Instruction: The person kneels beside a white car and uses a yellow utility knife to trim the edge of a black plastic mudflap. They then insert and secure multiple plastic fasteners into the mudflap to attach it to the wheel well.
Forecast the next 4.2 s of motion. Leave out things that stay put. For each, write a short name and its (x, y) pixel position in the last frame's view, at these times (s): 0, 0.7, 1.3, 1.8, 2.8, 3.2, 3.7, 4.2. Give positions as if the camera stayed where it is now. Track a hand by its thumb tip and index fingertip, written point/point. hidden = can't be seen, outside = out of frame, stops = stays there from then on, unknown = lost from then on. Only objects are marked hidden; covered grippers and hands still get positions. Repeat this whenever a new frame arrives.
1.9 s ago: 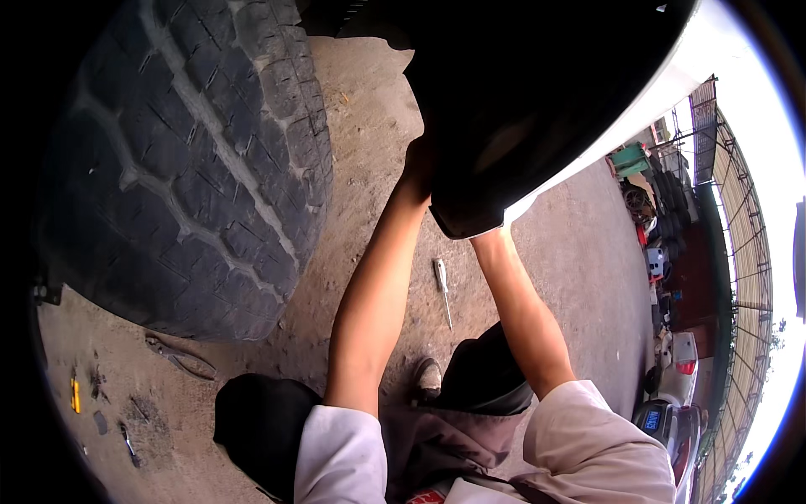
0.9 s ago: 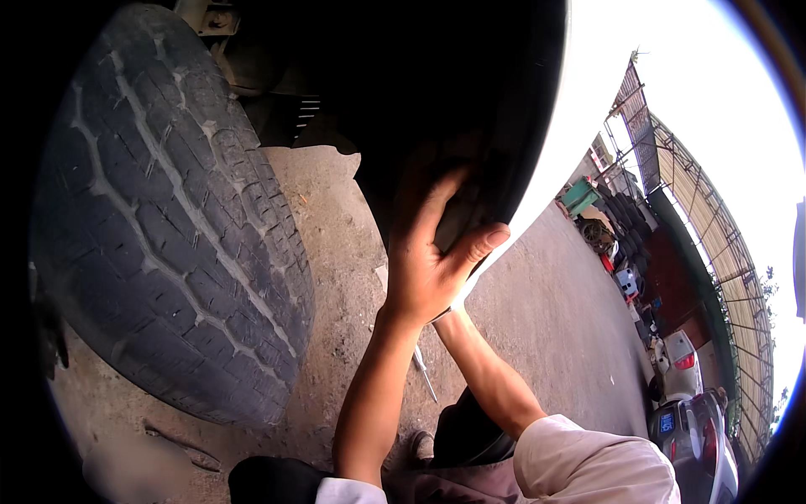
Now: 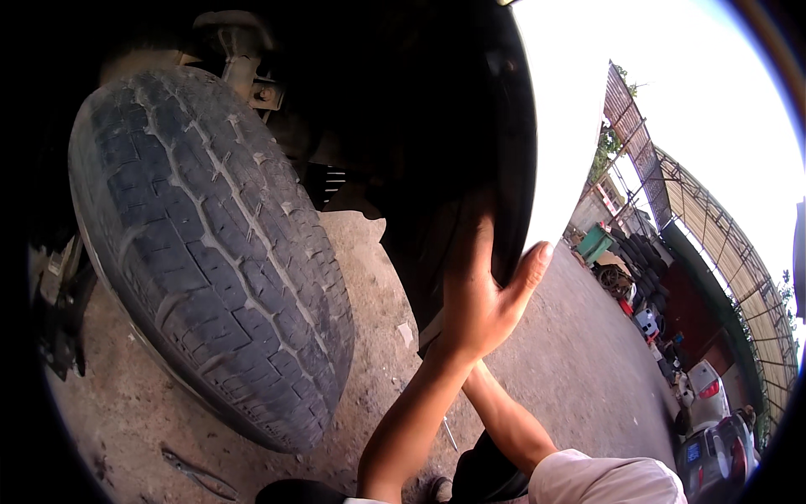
black plastic mudflap liner: (443, 214) (456, 217) (463, 202) (480, 215) (495, 216) (493, 217) (470, 240) (474, 256)
left hand: (549, 252)/(504, 190) (567, 204)/(507, 136) (535, 228)/(505, 156) (490, 220)/(479, 175) (516, 243)/(496, 181) (507, 241)/(486, 177) (490, 275)/(487, 228) (490, 283)/(485, 234)

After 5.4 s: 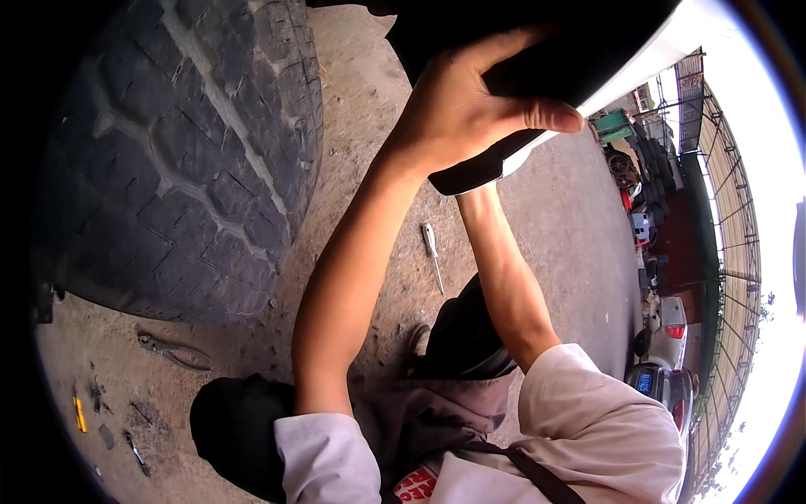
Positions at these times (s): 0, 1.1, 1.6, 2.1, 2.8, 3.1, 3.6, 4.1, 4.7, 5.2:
black plastic mudflap liner: (516, 69) (475, 60) (469, 62) (465, 79) (443, 79) (468, 68) (449, 46) (499, 8) hidden hidden
left hand: (604, 97)/(566, 25) (491, 180)/(489, 86) (478, 165)/(497, 87) (409, 135)/(431, 90) (435, 148)/(440, 142) (442, 162)/(442, 153) (412, 153)/(419, 136) (411, 163)/(412, 141) (297, 445)/(301, 430) (88, 400)/(76, 389)
right hand: (490, 106)/(470, 86) (482, 105)/(461, 87) (477, 106)/(462, 92) (415, 130)/(438, 98) (434, 137)/(434, 126) (432, 144)/(433, 124) (415, 145)/(416, 125) (399, 209)/(400, 217) outside (470, 8)/outside

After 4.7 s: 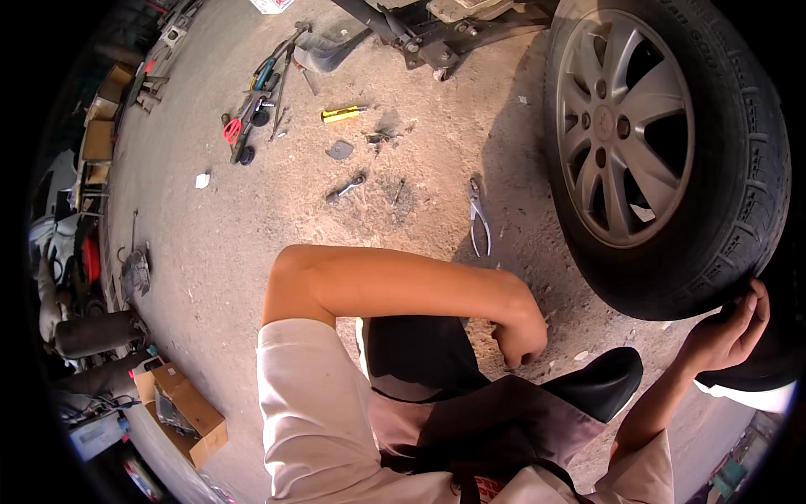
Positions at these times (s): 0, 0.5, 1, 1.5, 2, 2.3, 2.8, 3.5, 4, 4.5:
yellow utility knife: (343, 113) (343, 115) (359, 114) (583, 215) (715, 444) (715, 456) (711, 441) (725, 380) (715, 374) (734, 364)
black plastic mudflap liner: hidden hidden hidden (789, 294) (789, 294) (789, 294) (777, 325) (775, 301) (779, 310) (779, 307)
left hand: (512, 362)/(511, 359) (355, 124)/(356, 109) (362, 123)/(359, 112) (525, 204)/(563, 192) (701, 413)/(692, 407) (702, 430)/(689, 440) (737, 385)/(740, 357) (756, 332)/(736, 361) (752, 362)/(746, 373) (750, 342)/(741, 358)
right hand: (756, 304)/(756, 284) (761, 339)/(767, 329) (753, 321)/(760, 312) (726, 266)/(734, 261) (695, 428)/(704, 384) (704, 447)/(711, 417) (716, 448)/(709, 420) (740, 381)/(724, 372) (735, 369)/(732, 361) (744, 367)/(726, 353)

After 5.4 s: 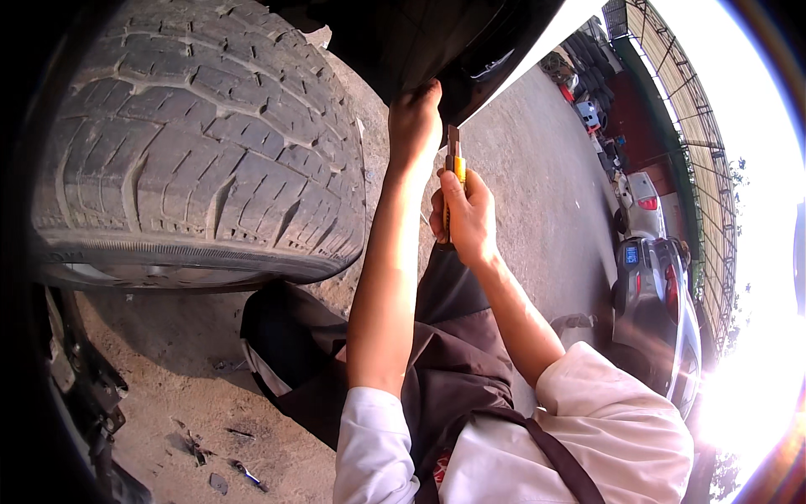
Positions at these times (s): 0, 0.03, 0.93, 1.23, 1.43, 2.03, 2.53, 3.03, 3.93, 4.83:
yellow utility knife: (455, 180) (457, 180) (456, 116) (457, 113) (457, 112) (458, 112) (458, 112) (455, 114) hidden (493, 119)
black plastic mudflap liner: (409, 44) (413, 42) (442, 36) (441, 34) (435, 33) (432, 37) (426, 33) (427, 38) (433, 53) outside
left hand: (433, 81)/(439, 81) (435, 79)/(439, 78) (459, 81)/(456, 114) (462, 84)/(455, 113) (460, 83)/(446, 112) (461, 82)/(441, 114) (458, 88)/(435, 115) (463, 92)/(433, 117) (447, 144)/(425, 136) (461, 60)/(436, 54)
right hand: (451, 170)/(446, 180) (449, 173)/(444, 184) (457, 107)/(433, 117) (461, 106)/(432, 115) (460, 104)/(432, 109) (462, 104)/(433, 110) (459, 105)/(434, 113) (456, 108)/(430, 114) (440, 156)/(412, 160) (505, 58)/(483, 80)

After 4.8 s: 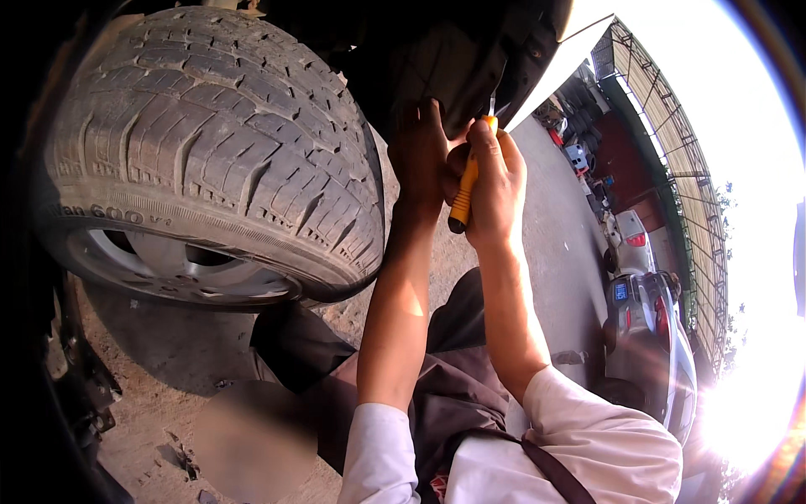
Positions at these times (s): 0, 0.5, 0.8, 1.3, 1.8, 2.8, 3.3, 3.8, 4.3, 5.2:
yellow utility knife: (474, 170) (469, 148) (457, 138) (452, 132) (446, 135) (439, 137) (427, 182) (418, 216) (396, 228) (394, 206)
black plastic mudflap liner: (435, 66) (433, 65) (429, 65) (428, 66) (425, 68) (417, 69) (410, 78) (411, 83) (399, 92) (390, 111)
left hand: (451, 119)/(431, 113) (445, 101)/(436, 125) (441, 107)/(440, 106) (428, 123)/(436, 106) (431, 127)/(441, 111) (429, 117)/(430, 116) (430, 102)/(420, 113) (430, 103)/(416, 120) (425, 121)/(407, 131) (401, 150)/(387, 158)
right hand: (483, 121)/(467, 138) (490, 101)/(473, 112) (483, 86)/(475, 97) (481, 83)/(469, 94) (482, 82)/(467, 101) (492, 86)/(466, 105) (402, 177)/(382, 192) (430, 177)/(416, 196) (403, 198)/(392, 214) (393, 192)/(382, 206)

